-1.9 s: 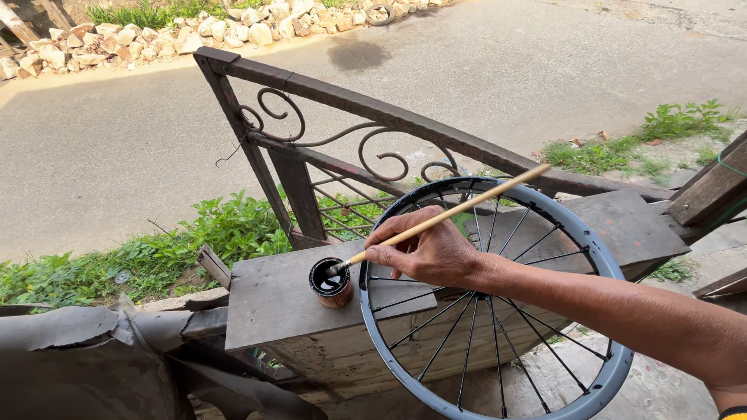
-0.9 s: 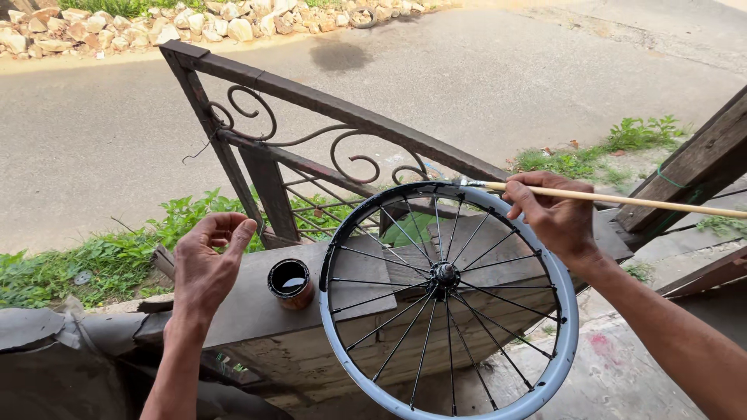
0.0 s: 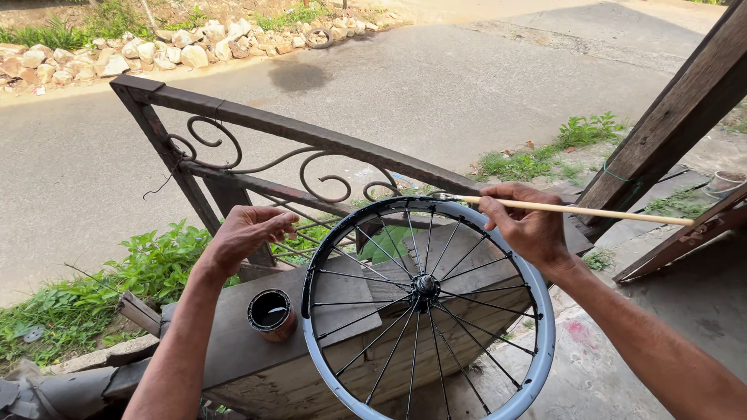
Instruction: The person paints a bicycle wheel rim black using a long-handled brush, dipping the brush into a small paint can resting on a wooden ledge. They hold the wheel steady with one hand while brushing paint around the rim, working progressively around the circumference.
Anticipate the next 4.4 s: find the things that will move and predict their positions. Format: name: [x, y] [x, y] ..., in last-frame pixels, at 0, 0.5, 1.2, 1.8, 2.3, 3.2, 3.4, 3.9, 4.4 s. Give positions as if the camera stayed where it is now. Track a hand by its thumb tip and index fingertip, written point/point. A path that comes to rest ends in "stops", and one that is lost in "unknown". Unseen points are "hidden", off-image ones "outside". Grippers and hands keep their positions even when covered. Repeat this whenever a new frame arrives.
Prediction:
long wooden-handled paintbrush: [563, 209] [511, 219] [504, 233] [504, 230] [496, 228] [514, 228] [520, 229] [493, 231] [510, 229]
left hand: [298, 209]/[305, 217] [286, 191]/[289, 201] [313, 239]/[321, 231] [327, 251]/[335, 243] stops
right hand: [483, 198]/[478, 192] [442, 207]/[441, 202] [440, 217]/[439, 209] [441, 215]/[439, 208] [434, 215]/[433, 208] [450, 208]/[450, 200] [460, 209]/[460, 202] [432, 216]/[432, 210] [446, 211]/[446, 204]

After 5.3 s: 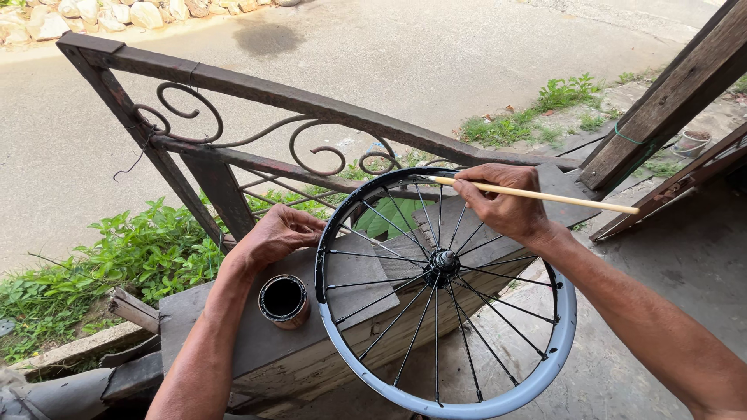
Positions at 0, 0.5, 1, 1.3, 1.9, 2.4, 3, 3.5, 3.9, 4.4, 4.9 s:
long wooden-handled paintbrush: [525, 194] [532, 188] [545, 185] [544, 186] [502, 197] [495, 202] [508, 202] [526, 190] [515, 193] [553, 199] [523, 200]
right hand: [454, 180]/[453, 175] [459, 177]/[458, 172] [467, 174]/[464, 171] [465, 175]/[463, 172] [433, 194]/[430, 191] [429, 196]/[428, 189] [434, 192]/[432, 186] [448, 180]/[446, 177] [443, 179]/[442, 176] [476, 182]/[474, 176] [454, 187]/[452, 180]

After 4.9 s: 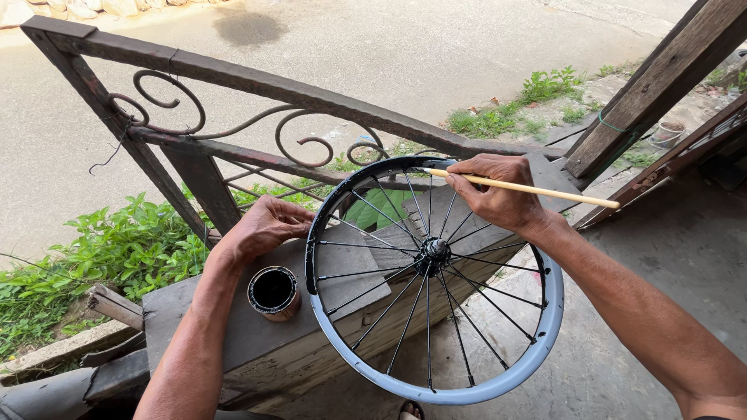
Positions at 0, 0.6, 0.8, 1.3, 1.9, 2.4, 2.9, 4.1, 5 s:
long wooden-handled paintbrush: [514, 187] [524, 186] [516, 192] [546, 187] [437, 182] [385, 194] [414, 192] [565, 186] [571, 186]
right hand: [445, 174]/[444, 168] [451, 172]/[452, 166] [449, 178]/[450, 173] [458, 171]/[454, 161] [346, 238]/[339, 230] [296, 263]/[295, 256] [319, 257]/[316, 250] [489, 169]/[485, 161] [494, 166]/[491, 163]

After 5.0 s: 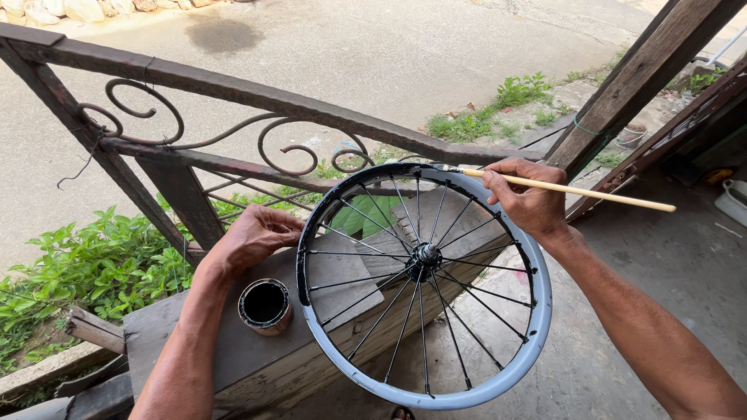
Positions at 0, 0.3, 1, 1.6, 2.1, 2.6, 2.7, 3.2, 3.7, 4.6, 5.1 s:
long wooden-handled paintbrush: [556, 187] [574, 194] [564, 196] [533, 189] [516, 176] [500, 171] [510, 174] [557, 191] [515, 199] stops
right hand: [482, 168]/[479, 166] [499, 172]/[495, 171] [494, 173]/[489, 171] [461, 167]/[459, 160] [442, 157]/[440, 154] [428, 155]/[425, 152] [437, 155]/[434, 154] [479, 166]/[476, 163] [445, 173]/[444, 161] [441, 182]/[442, 169] [444, 183]/[444, 170]

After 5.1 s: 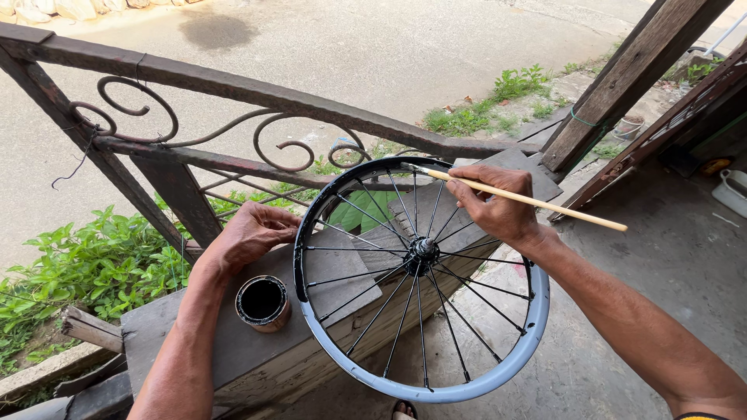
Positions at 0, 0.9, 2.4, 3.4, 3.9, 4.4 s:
long wooden-handled paintbrush: [514, 196] [507, 197] [511, 210] [485, 218] [516, 216] [507, 217]
right hand: [444, 176]/[444, 163] [439, 179]/[439, 170] [446, 187]/[446, 174] [423, 197]/[423, 182] [453, 189]/[452, 176] [450, 192]/[449, 180]

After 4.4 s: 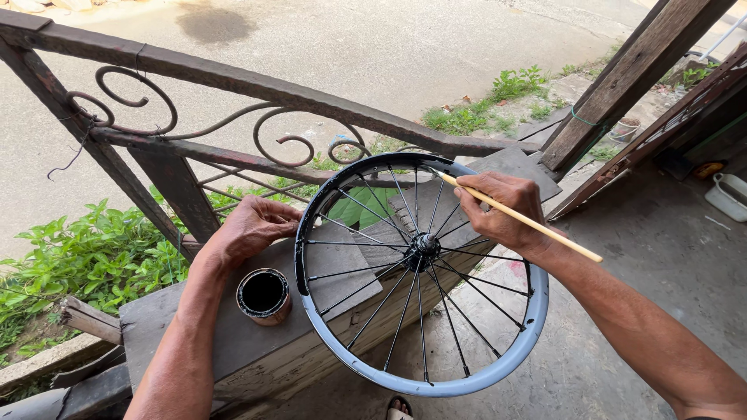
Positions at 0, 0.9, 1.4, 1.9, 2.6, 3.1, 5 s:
long wooden-handled paintbrush: [510, 212] [506, 220] [459, 203] [457, 190] [474, 183] [527, 184] [371, 230]
right hand: [454, 186]/[453, 175] [443, 199]/[443, 185] [396, 199]/[393, 187] [393, 186]/[387, 175] [404, 176]/[402, 167] [461, 172]/[464, 164] [306, 272]/[307, 264]

